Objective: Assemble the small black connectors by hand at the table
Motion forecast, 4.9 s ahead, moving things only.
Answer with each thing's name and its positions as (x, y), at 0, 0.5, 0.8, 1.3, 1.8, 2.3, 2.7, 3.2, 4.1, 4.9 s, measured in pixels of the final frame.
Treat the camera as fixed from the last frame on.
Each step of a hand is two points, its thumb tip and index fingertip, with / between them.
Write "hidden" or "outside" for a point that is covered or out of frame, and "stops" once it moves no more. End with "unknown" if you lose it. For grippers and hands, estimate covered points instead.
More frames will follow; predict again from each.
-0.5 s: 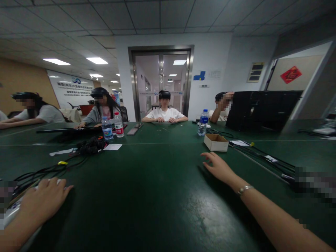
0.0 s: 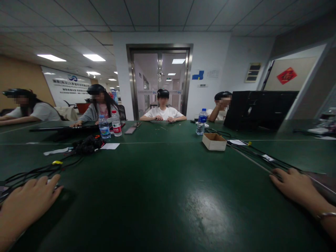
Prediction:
black connector with silver tip: hidden (231, 168) (176, 168) (166, 167) (175, 165) (172, 163) stops
right hand: (271, 174)/(272, 172) (229, 168)/(223, 167) (177, 168)/(169, 157) (171, 168)/(166, 158) (174, 166)/(171, 162) (172, 167)/(170, 162) stops

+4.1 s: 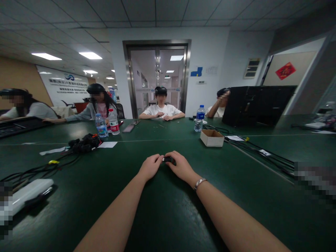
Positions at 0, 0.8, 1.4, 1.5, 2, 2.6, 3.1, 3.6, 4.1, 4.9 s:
left hand: (163, 156)/(162, 164) (163, 155)/(162, 162) (163, 157)/(162, 154) (161, 154)/(161, 158) (162, 156)/(162, 162) (163, 158)/(162, 152) (163, 158)/(164, 159) stops

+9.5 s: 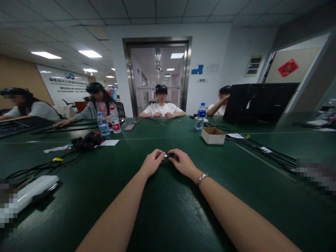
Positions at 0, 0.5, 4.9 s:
left hand: (164, 153)/(165, 156) (164, 154)/(164, 158) (75, 189)/(91, 183)

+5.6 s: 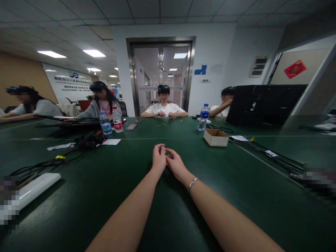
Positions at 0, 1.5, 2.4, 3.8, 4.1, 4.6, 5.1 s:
left hand: (163, 147)/(164, 146) (168, 155)/(167, 152) (167, 150)/(165, 157) (166, 154)/(166, 154) (165, 151)/(166, 159) (165, 151)/(166, 156) (167, 153)/(167, 157)
right hand: (163, 156)/(162, 150) (172, 158)/(169, 153) stops

